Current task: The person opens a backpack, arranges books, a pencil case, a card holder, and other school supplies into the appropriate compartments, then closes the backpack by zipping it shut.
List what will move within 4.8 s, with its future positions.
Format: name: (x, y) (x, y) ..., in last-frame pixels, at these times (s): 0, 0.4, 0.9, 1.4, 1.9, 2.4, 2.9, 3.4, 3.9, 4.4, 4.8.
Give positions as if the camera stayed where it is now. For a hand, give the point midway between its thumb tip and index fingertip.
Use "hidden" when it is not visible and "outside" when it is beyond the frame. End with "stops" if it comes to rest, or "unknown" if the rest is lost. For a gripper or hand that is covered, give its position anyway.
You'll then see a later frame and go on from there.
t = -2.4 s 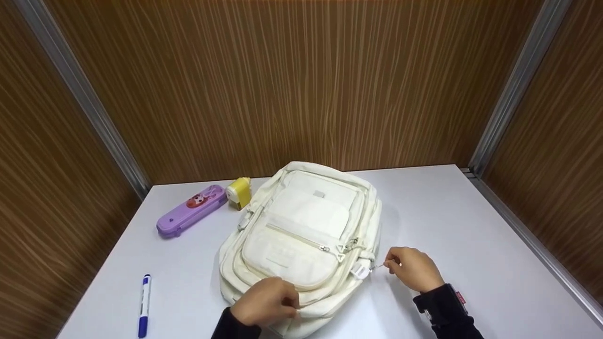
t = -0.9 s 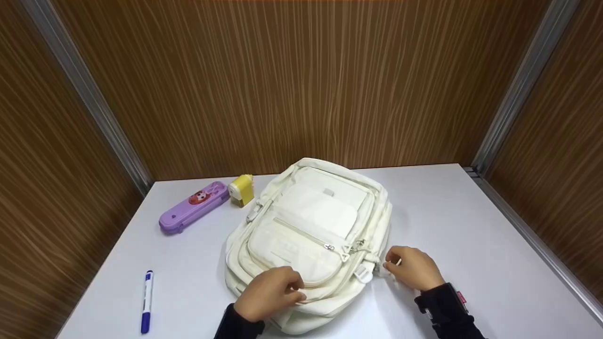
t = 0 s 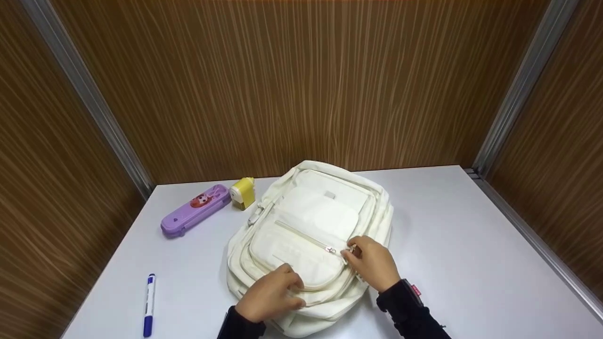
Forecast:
cream backpack: (310, 245) (310, 245) (309, 245) (309, 245) (310, 245) (311, 245) (316, 245) (322, 245) stops
left hand: (307, 295) (308, 296) (309, 300) (300, 304) (297, 298) (304, 294) (324, 290) (342, 286) (323, 299) (298, 289) (298, 280)
right hand: (351, 247) (357, 245) (374, 244) (386, 252) (371, 266) (367, 274) (372, 279) (375, 277) (403, 260) (394, 280) (383, 286)

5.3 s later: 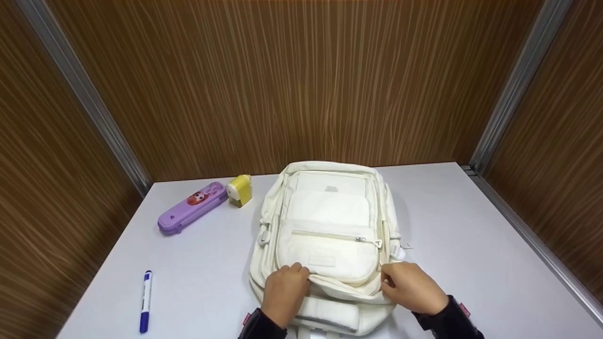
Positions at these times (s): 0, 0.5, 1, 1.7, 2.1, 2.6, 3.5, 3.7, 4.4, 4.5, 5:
cream backpack: (326, 246) (330, 247) (331, 246) (336, 245) (338, 243) (338, 244) (335, 242) stops
left hand: (310, 276) (318, 280) (323, 306) (339, 308) (348, 307) (319, 307) (324, 308) (326, 308) (349, 304) (350, 304) (304, 280)
right hand: (390, 282) (383, 286) (385, 286) (389, 292) (389, 290) (400, 279) (407, 277) (400, 281) (361, 300) (362, 300) (371, 295)

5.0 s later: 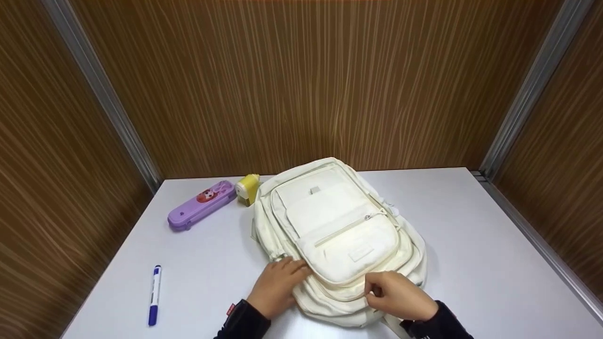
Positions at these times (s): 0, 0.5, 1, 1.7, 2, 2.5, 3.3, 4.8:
left hand: (308, 279) (310, 274) (319, 279) (349, 287) (354, 287) (341, 290) (303, 273) (320, 280)
right hand: (374, 296) (375, 298) (374, 298) (370, 287) (374, 289) (383, 285) (385, 291) (359, 285)

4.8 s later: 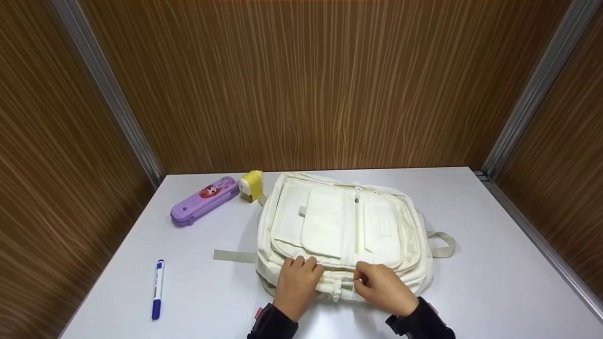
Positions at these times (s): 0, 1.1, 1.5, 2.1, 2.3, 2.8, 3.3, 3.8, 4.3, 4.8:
left hand: (323, 275) (330, 278) (331, 280) (312, 264) (305, 261) (346, 272) (346, 273) (331, 261) (330, 258) (354, 280)
right hand: (362, 281) (386, 240) (390, 241) (380, 251) (374, 257) (395, 232) (395, 239) (386, 253) (384, 252) (393, 243)

